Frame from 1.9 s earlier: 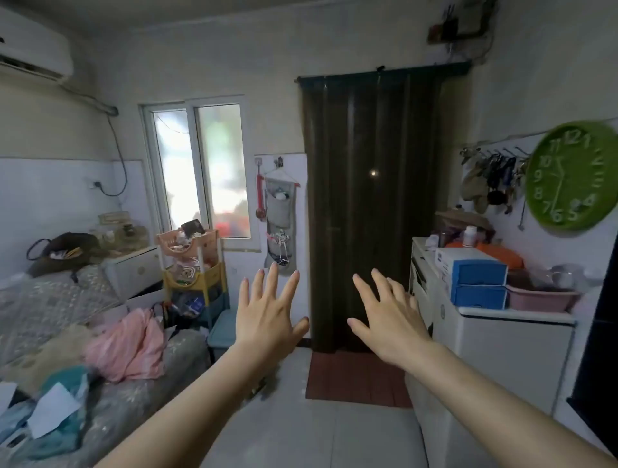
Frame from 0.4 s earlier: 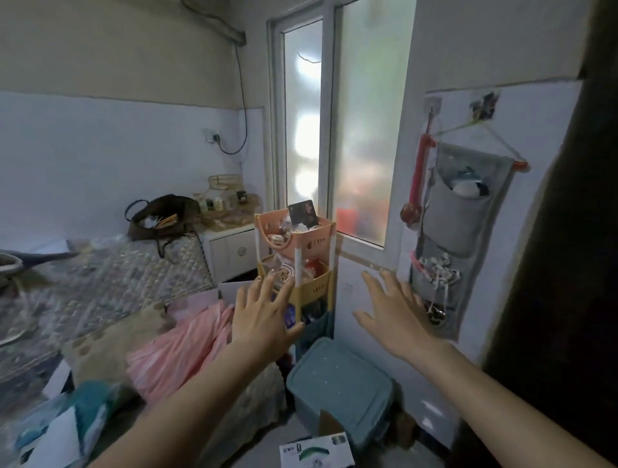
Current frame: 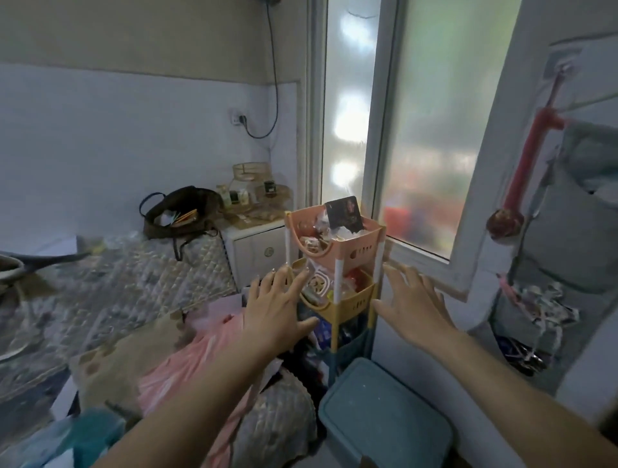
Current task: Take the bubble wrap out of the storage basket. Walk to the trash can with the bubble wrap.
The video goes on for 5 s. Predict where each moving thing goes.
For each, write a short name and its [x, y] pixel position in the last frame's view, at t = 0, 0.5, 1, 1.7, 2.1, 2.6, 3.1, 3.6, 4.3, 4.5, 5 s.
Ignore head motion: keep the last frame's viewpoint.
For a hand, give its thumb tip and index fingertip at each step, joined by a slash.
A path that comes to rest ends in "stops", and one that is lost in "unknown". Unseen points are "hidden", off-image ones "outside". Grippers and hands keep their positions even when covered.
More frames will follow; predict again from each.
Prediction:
clear plastic bubble wrap: [344, 234] [344, 234] [344, 234] [331, 216] [332, 209] [401, 318] hidden hidden hidden hidden hidden
left hand: [321, 314]/[308, 262] [315, 238]/[318, 213] [343, 231]/[343, 213] [333, 207]/[330, 208] [333, 208]/[343, 195] [422, 311]/[438, 296] unknown
right hand: [369, 297]/[384, 262] [346, 238]/[353, 223] [349, 230]/[354, 219] [335, 213]/[339, 212] [341, 202]/[345, 203] [401, 305]/[452, 301] unknown

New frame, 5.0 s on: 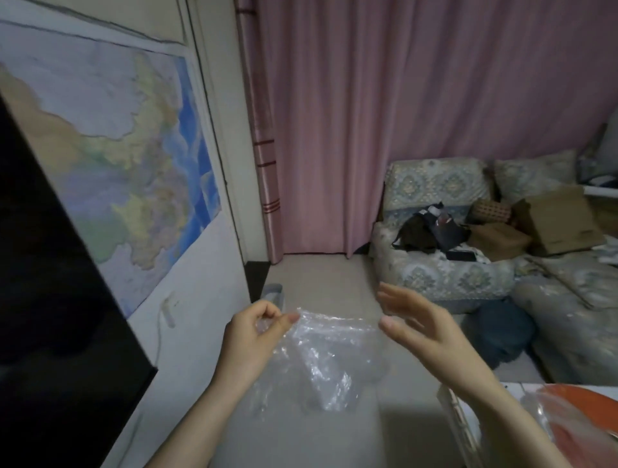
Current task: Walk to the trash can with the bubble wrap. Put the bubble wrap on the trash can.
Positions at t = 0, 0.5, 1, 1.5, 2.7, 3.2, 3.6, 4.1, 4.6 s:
clear plastic bubble wrap: [321, 361] [340, 217] [321, 182] [286, 167] [273, 166] [264, 164] [268, 167] [268, 177] [273, 176]
left hand: [296, 314]/[277, 329] [336, 204]/[328, 201] [304, 167]/[305, 173] [269, 156]/[273, 158] [267, 161]/[254, 162] [253, 156]/[250, 161] [247, 158]/[246, 164] [240, 170]/[241, 172] [254, 167]/[253, 170]
right hand: [375, 324]/[373, 288] [353, 199]/[355, 200] [335, 168]/[336, 169] [286, 159]/[285, 153] [262, 159]/[261, 155] [267, 162]/[261, 156] [263, 156]/[256, 155] [262, 168]/[262, 166] [267, 161]/[254, 165]

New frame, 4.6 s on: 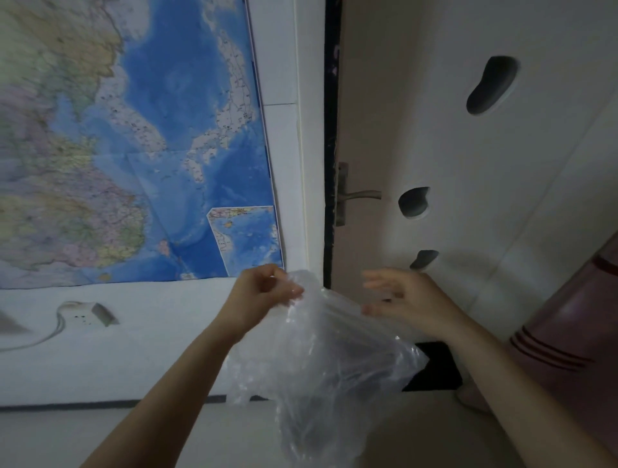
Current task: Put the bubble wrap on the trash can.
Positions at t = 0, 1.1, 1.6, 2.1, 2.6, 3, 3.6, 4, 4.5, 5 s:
clear plastic bubble wrap: [319, 365] [331, 355] [338, 358] [325, 348] [322, 416] [321, 454] [324, 453] [324, 457] [320, 444] [324, 454]
left hand: [298, 287]/[294, 289] [261, 343]/[264, 315] [320, 279]/[322, 283] [252, 285]/[256, 287] [266, 368]/[268, 369] [277, 413]/[277, 413] [299, 418]/[290, 410] [299, 455]/[282, 428] [295, 441]/[286, 418] [297, 439]/[289, 426]
right hand: [358, 313]/[358, 275] [363, 287]/[368, 296] [338, 307]/[343, 289] [384, 327]/[393, 322] [359, 374]/[368, 356] [350, 417]/[355, 402] [339, 419]/[336, 411] [338, 417]/[338, 410] [334, 423]/[338, 399] [344, 442]/[343, 416]

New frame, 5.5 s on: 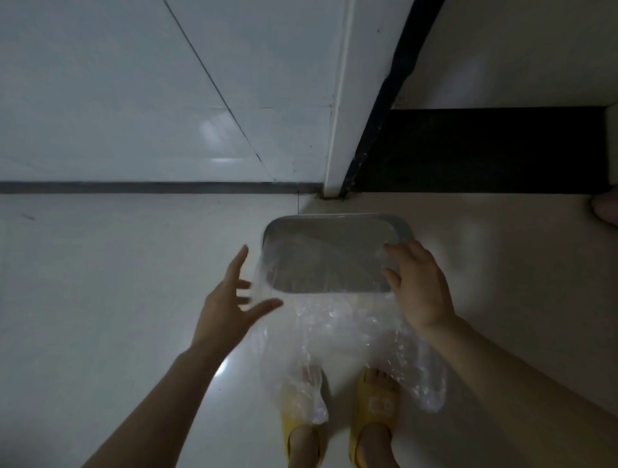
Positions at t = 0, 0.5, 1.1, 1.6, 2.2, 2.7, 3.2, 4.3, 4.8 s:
clear plastic bubble wrap: [343, 314] [344, 316] [330, 284] [330, 282] [326, 271] [322, 264] [320, 265] [324, 256] [337, 259]
left hand: [283, 303]/[245, 245] [282, 331]/[256, 278] [259, 261]/[252, 249] [280, 322]/[243, 263] [269, 262]/[259, 244] [281, 325]/[252, 262] [253, 294]/[242, 280] [243, 204]/[237, 216] [246, 236]/[247, 240]
right hand: [386, 267]/[386, 243] [389, 342]/[395, 267] [383, 290]/[393, 242] [364, 325]/[370, 262] [362, 279]/[362, 249] [320, 274]/[316, 241] [326, 253]/[334, 256] [284, 200]/[286, 197] [291, 211]/[297, 207]

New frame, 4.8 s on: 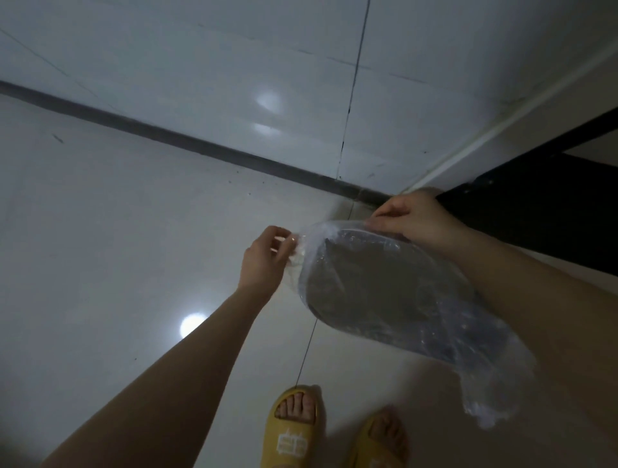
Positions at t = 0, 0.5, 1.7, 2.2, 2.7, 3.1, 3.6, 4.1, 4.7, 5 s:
clear plastic bubble wrap: [401, 299] [399, 300] [448, 304] [438, 307] [419, 306] [402, 300] [378, 298] [366, 290] [372, 295] [393, 298]
left hand: [294, 236]/[292, 239] [424, 244]/[423, 213] [485, 241]/[480, 217] [411, 336]/[427, 235] [372, 344]/[403, 232] [352, 348]/[387, 236] [321, 344]/[322, 226] [317, 340]/[298, 234] [304, 347]/[296, 224] [340, 335]/[352, 222]
right hand: [362, 224]/[368, 220] [432, 284]/[455, 263] [582, 263]/[578, 259] [479, 364]/[523, 280] [452, 378]/[491, 278] [444, 376]/[483, 282] [343, 339]/[357, 225] [342, 334]/[355, 234] [378, 370]/[412, 232] [425, 373]/[466, 251]

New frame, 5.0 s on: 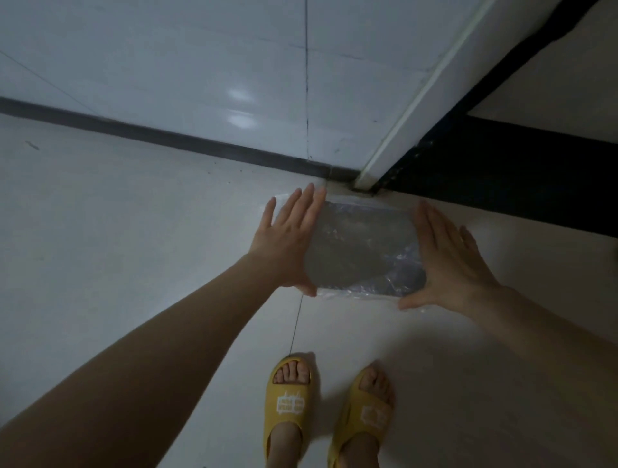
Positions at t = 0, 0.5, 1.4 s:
left hand: [321, 289]/[321, 188] [301, 287]/[311, 189] [301, 288]/[311, 192]
right hand: [394, 308]/[417, 202] [402, 296]/[440, 207] [414, 298]/[406, 247]

